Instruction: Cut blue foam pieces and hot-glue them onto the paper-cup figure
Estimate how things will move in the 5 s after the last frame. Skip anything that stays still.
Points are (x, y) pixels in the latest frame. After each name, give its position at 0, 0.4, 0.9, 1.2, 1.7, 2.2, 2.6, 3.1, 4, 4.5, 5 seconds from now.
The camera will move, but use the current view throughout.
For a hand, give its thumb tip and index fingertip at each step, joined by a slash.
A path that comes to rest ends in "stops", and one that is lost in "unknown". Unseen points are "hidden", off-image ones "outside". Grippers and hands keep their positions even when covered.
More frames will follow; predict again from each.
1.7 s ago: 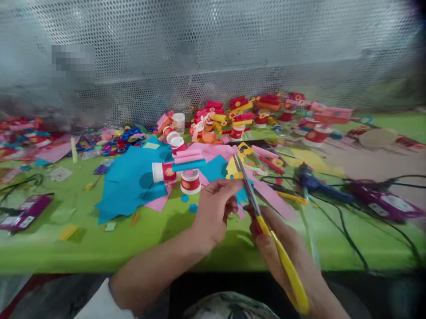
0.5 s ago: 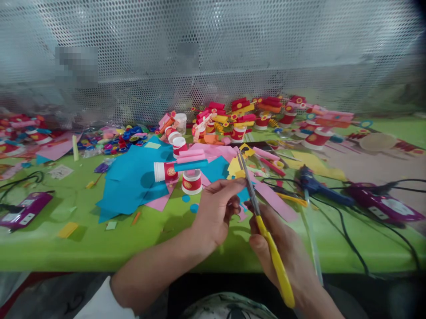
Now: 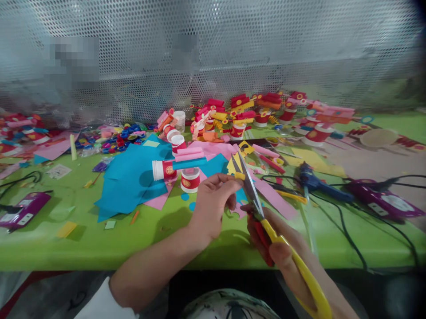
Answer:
scissors with yellow and red handles: (266, 227) (270, 231) (269, 231) (269, 231) (267, 231) (271, 233) (274, 238) (280, 245) (304, 217) (300, 207) (288, 214)
small yellow foam piece: (239, 176) (242, 179) (241, 180) (239, 180) (238, 181) (239, 183) (241, 189) (243, 195) (260, 220) (259, 209) (238, 180)
left hand: (243, 182)/(237, 186) (243, 182)/(236, 187) (243, 184)/(236, 187) (239, 184)/(233, 189) (241, 185)/(233, 190) (240, 187)/(235, 188) (242, 192)/(235, 191) (244, 197)/(238, 197) (266, 234)/(256, 229) (265, 211)/(256, 215) (242, 182)/(240, 190)
right hand: (279, 243)/(243, 212) (292, 253)/(245, 211) (295, 254)/(244, 216) (292, 260)/(244, 216) (287, 252)/(242, 215) (293, 256)/(246, 217) (297, 259)/(249, 223) (301, 268)/(253, 233) (268, 214)/(275, 204) (264, 201)/(274, 196) unknown

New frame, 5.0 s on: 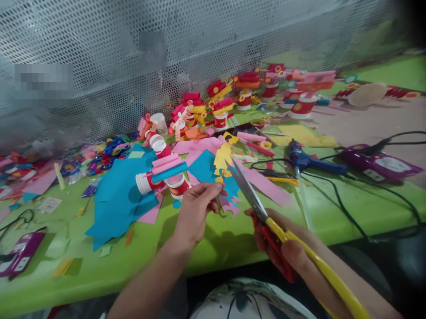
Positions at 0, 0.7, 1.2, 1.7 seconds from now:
scissors with yellow and red handles: (272, 209) (258, 222) (260, 225) (265, 229)

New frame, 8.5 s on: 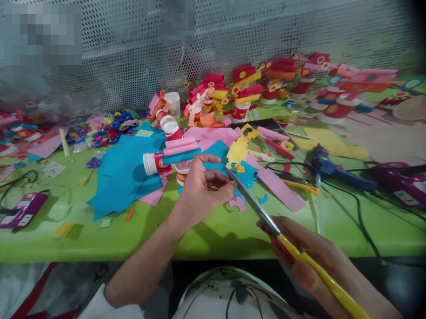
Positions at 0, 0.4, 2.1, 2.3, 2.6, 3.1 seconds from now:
scissors with yellow and red handles: hidden (284, 243) hidden hidden hidden (309, 239)
left hand: (238, 188)/(219, 164) (237, 191)/(220, 164) (236, 194)/(222, 163) (236, 193)/(222, 164) (236, 194)/(223, 166) (236, 182)/(234, 174)

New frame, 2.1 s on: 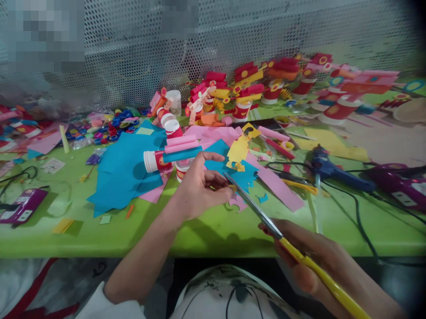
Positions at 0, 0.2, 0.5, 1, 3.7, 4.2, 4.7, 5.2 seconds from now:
scissors with yellow and red handles: hidden hidden hidden (308, 237) hidden (292, 247) (301, 237) (313, 234)
small yellow foam piece: (233, 188) (233, 188) (233, 189) (234, 176) (236, 192) (236, 192) (233, 189) (234, 188)
left hand: (236, 192)/(223, 162) (237, 192)/(223, 162) (237, 193)/(224, 164) (237, 180)/(235, 173) (240, 198)/(230, 163) (240, 198)/(231, 164) (239, 191)/(238, 182) (237, 188)/(235, 183)

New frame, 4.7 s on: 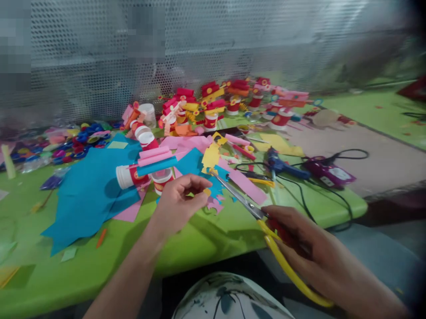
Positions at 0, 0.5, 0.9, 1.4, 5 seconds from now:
scissors with yellow and red handles: (266, 226) (278, 222) (253, 250) (229, 213) (216, 195)
small yellow foam piece: (207, 192) (208, 191) (170, 173) (156, 171) (145, 204)
left hand: (212, 194)/(211, 186) (210, 191)/(208, 187) (174, 173)/(166, 171) (158, 171)/(150, 169) (145, 206)/(139, 198)
right hand: (266, 236)/(261, 211) (278, 232)/(273, 211) (260, 257)/(246, 235) (231, 212)/(229, 198) unknown

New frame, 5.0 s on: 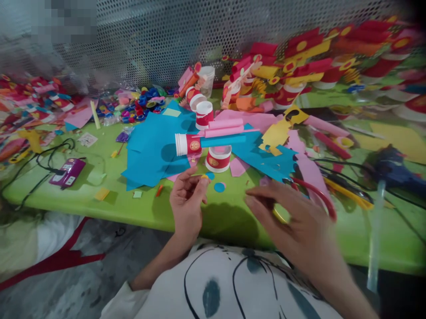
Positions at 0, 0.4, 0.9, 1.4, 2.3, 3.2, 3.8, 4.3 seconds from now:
small yellow foam piece: (204, 177) (198, 179) (205, 180) (225, 189) (190, 178) (197, 176) (212, 180) (201, 178)
larger blue foam circle: (219, 187) (221, 187) (231, 184) (227, 186) (192, 177) (201, 175) (215, 180) (202, 178)
smaller blue foam circle: (210, 175) (210, 175) (210, 175) (210, 175) (210, 175) (213, 183) (216, 190) (216, 190)
left hand: (204, 179)/(198, 170) (199, 180)/(195, 177) (205, 179)/(204, 179) (227, 191)/(226, 177) (192, 179)/(188, 181) (199, 177)/(195, 169) (213, 181)/(209, 182) (205, 178)/(199, 173)

